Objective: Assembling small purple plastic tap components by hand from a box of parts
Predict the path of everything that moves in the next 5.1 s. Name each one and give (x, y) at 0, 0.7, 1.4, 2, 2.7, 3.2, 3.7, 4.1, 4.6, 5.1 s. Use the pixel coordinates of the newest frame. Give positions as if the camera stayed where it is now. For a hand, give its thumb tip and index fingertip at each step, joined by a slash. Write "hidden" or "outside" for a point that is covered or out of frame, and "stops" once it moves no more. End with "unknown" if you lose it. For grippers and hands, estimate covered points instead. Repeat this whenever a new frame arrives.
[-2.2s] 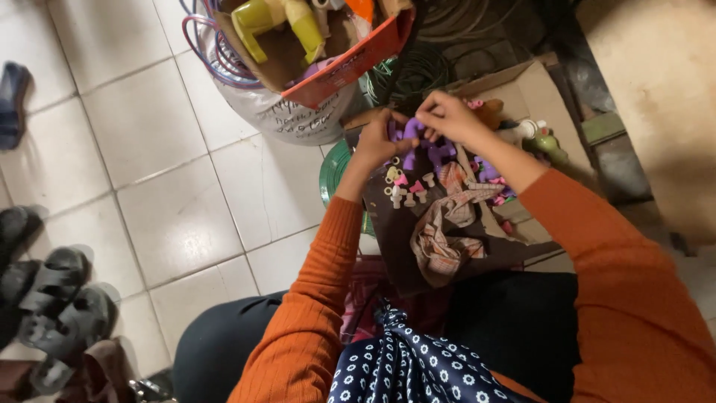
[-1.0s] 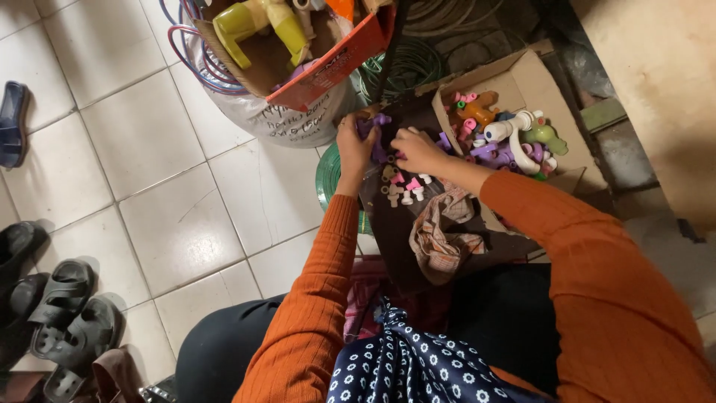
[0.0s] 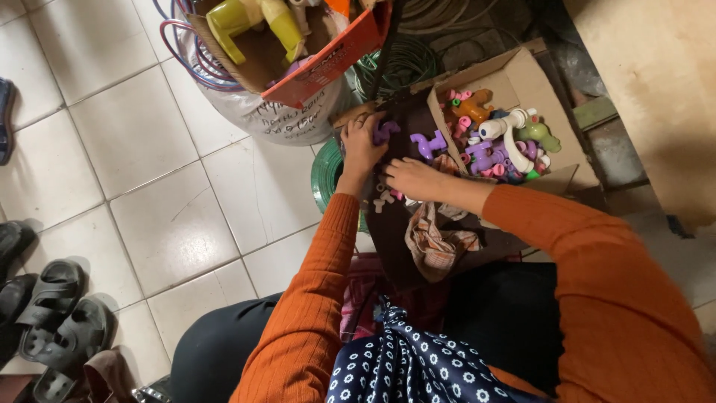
purple plastic tap: (428, 143) (428, 143) (435, 103) (503, 99) (456, 123) (432, 145) (388, 155) (436, 180) (473, 189) (482, 174)
checkered cloth rag: (437, 235) (437, 235) (437, 235) (437, 235) (437, 235) (437, 235) (444, 217) (457, 170) (475, 192) (478, 192)
small purple nozzle: hidden hidden hidden hidden (521, 141) (422, 108) (422, 120) (464, 161) (476, 159) (491, 155)
left hand: (387, 145)/(383, 115) (400, 152)/(402, 111) (407, 114)/(399, 118) (423, 112)/(417, 103) (418, 114)/(415, 109) (427, 126)/(421, 100) (423, 135)/(420, 105) (460, 156)/(460, 149) (494, 179)/(475, 147) (479, 174)/(475, 154)
right hand: (395, 188)/(393, 184) (431, 155)/(410, 131) (515, 138)/(511, 134) (515, 163)/(511, 160) (521, 147)/(523, 136) (425, 114)/(432, 106) (483, 201)/(473, 200) (467, 169)/(466, 148) (480, 150)/(482, 134) (486, 160)/(494, 142)

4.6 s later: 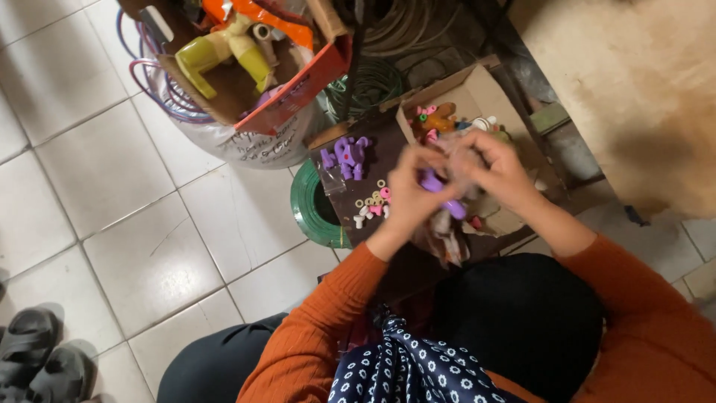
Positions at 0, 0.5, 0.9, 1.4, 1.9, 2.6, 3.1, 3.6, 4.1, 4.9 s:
purple plastic tap: (441, 193) (422, 183) (425, 190) (428, 195) (388, 172) (369, 163) (361, 154) (363, 138) (389, 136) (390, 157)
checkered cloth rag: (450, 196) (454, 195) (467, 207) (463, 221) (446, 234) (431, 245) stops
small purple nozzle: (447, 165) (459, 161) (464, 170) (463, 177) (412, 145) (378, 131) (364, 115) (340, 109) (336, 119) hidden
left hand: (465, 182)/(444, 154) (450, 179)/(444, 161) (461, 186)/(455, 162) (471, 194)/(476, 170) (409, 146)/(414, 129) (386, 140)/(384, 124) (353, 115)/(362, 105) (330, 112)/(330, 96) (309, 109)/(330, 105) (375, 128)/(386, 111)
right hand: (449, 156)/(449, 143) (455, 166)/(460, 149) (466, 177)/(473, 162) (466, 197)/(468, 172) (479, 231)/(468, 226) (384, 184)/(386, 181) (384, 151)/(382, 138) (351, 130)/(347, 132) (382, 113)/(385, 111) (380, 124)/(379, 108)

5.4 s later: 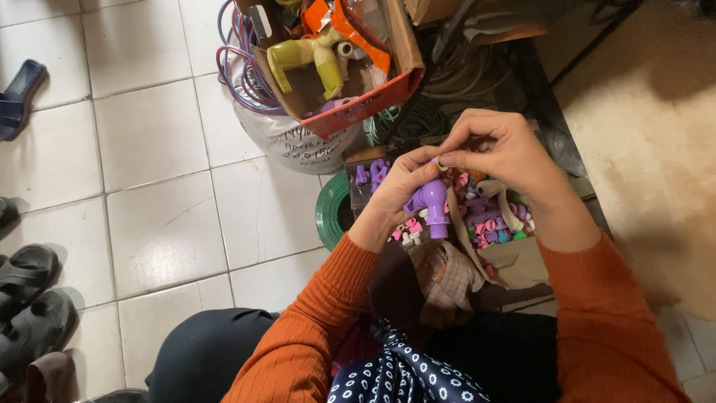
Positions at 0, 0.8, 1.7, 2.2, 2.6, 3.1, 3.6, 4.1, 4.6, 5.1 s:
purple plastic tap: (432, 199) (394, 167) (424, 177) (440, 185) (440, 184) (438, 183) (435, 182) (434, 180) stops
small purple nozzle: hidden (410, 144) (460, 125) (451, 144) (448, 146) stops
small cream ring washer: (437, 161) (386, 132) (423, 139) hidden hidden hidden hidden hidden hidden hidden
left hand: (436, 167)/(447, 155) (374, 124)/(393, 109) (420, 139)/(429, 131) (432, 155)/(447, 139) (431, 156)/(434, 147) (427, 156)/(430, 144) (427, 154)/(428, 136) (425, 153)/(427, 146) (430, 153)/(433, 145) (429, 154)/(422, 146)
right hand: (437, 161)/(439, 148) (414, 156)/(409, 114) (461, 132)/(474, 65) (458, 150)/(446, 93) (455, 151)/(441, 94) (445, 148)/(432, 100) (441, 156)/(426, 102) (437, 149)/(429, 96) (431, 148)/(431, 97) (442, 149)/(433, 96)

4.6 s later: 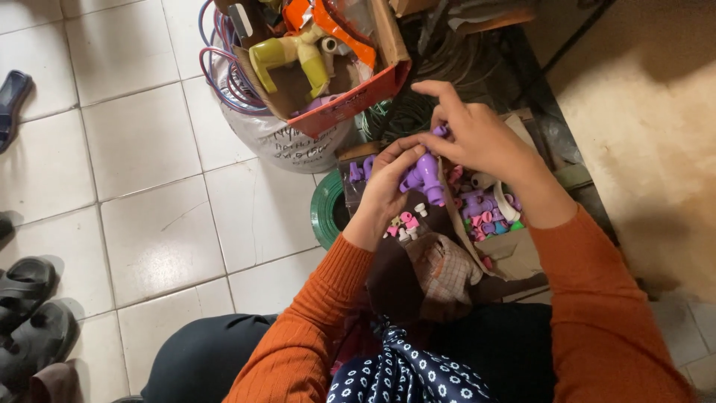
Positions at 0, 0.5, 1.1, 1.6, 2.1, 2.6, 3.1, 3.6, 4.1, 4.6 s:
purple plastic tap: (426, 174) (431, 171) (487, 148) (481, 148) (444, 160) (423, 159) (428, 161) (437, 178) stops
purple plastic tap: (475, 203) (475, 203) (475, 203) (475, 203) (475, 203) (475, 203) (479, 203) (469, 172) (450, 153) (460, 173)
small purple nozzle: (440, 132) (436, 136) (466, 122) (455, 127) (430, 146) (427, 150) (425, 153) (422, 156) hidden hidden
left hand: (421, 148)/(425, 139) (422, 149)/(414, 141) (428, 153)/(428, 143) (437, 158)/(428, 140) (421, 166)/(415, 154) (412, 171)/(406, 154) (415, 173)/(413, 150) (473, 188)/(466, 155) (450, 169)/(435, 142) (456, 192)/(451, 151)
right hand: (422, 144)/(419, 92) (433, 144)/(422, 90) (445, 132)/(451, 80) (428, 136)/(443, 80) (434, 145)/(434, 107) (478, 194)/(467, 183) (485, 196)/(468, 185) (479, 175)/(472, 143) (464, 171)/(466, 166) (461, 202)/(464, 214)

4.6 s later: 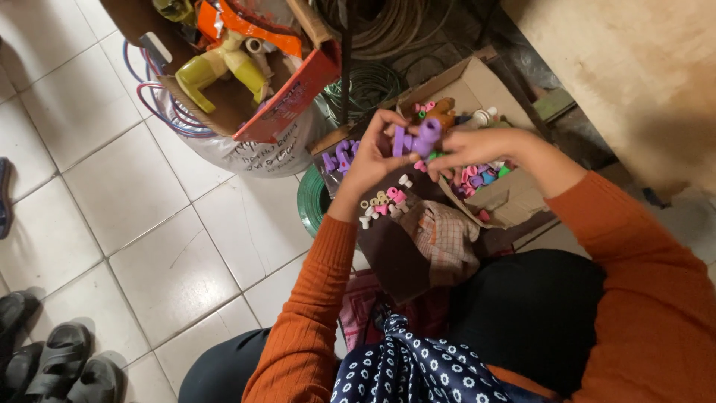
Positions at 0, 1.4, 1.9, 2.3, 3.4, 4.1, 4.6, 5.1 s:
purple plastic tap: (418, 139) (413, 138) (399, 120) (393, 115) (398, 121) (380, 119) (384, 133) (377, 133)
checkered cloth rag: (443, 240) (443, 240) (443, 240) (443, 240) (443, 240) (452, 239) (393, 116) (383, 127)
small green cap: hidden (416, 161) (411, 151) (407, 144) (426, 151) (470, 147) stops
left hand: (419, 159)/(402, 120) (412, 157)/(403, 112) (402, 138)/(380, 102) (397, 127)/(371, 95) (400, 132)/(376, 107) (379, 130)/(373, 106) (402, 138)/(388, 117) (370, 120)/(372, 77)
right hand: (429, 167)/(436, 178) (402, 174)/(421, 188) (408, 147)/(410, 161) (408, 137)/(407, 142) (404, 175)/(427, 160) (447, 225)/(445, 223) (393, 125)/(392, 80) (385, 160)/(402, 79)

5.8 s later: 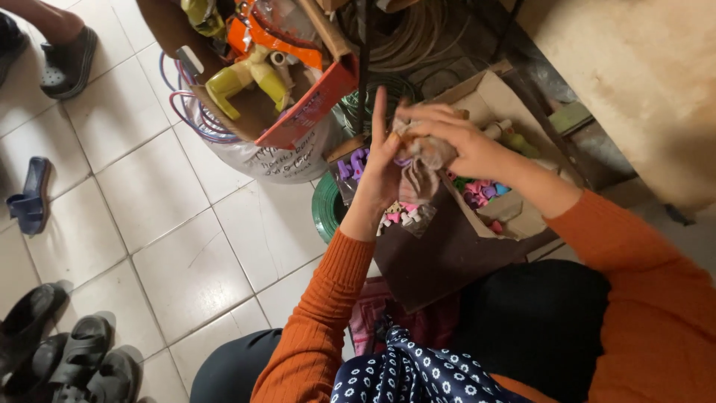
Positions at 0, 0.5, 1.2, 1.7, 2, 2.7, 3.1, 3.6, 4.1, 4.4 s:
purple plastic tap: hidden hidden hidden (367, 176) (385, 154) (377, 159) (377, 159) (377, 159) (377, 159) hidden
purple plastic tap: hidden hidden hidden hidden hidden (417, 170) (418, 186) stops
checkered cloth rag: (422, 160) (428, 169) (423, 179) (463, 256) (449, 247) (449, 247) (449, 247) (449, 247) (449, 247) (454, 252)
small purple nozzle: hidden hidden hidden hidden hidden hidden hidden hidden (430, 176) (389, 152)
left hand: (398, 139)/(384, 91) (370, 140)/(435, 118) (406, 128)/(428, 105) (388, 150)/(386, 163) (379, 159)/(394, 134) (412, 185)/(411, 162) (419, 203)/(414, 172) (422, 195)/(417, 165) (430, 172)/(428, 162) (395, 163)/(395, 139)
right hand: (419, 149)/(406, 137) (436, 158)/(420, 124) (442, 146)/(428, 135) (460, 234)/(426, 234) (483, 149)/(455, 150) (505, 174)/(495, 180) (494, 171)/(501, 170) (487, 195)/(489, 183) (431, 186)/(430, 157) (454, 239)/(430, 235)

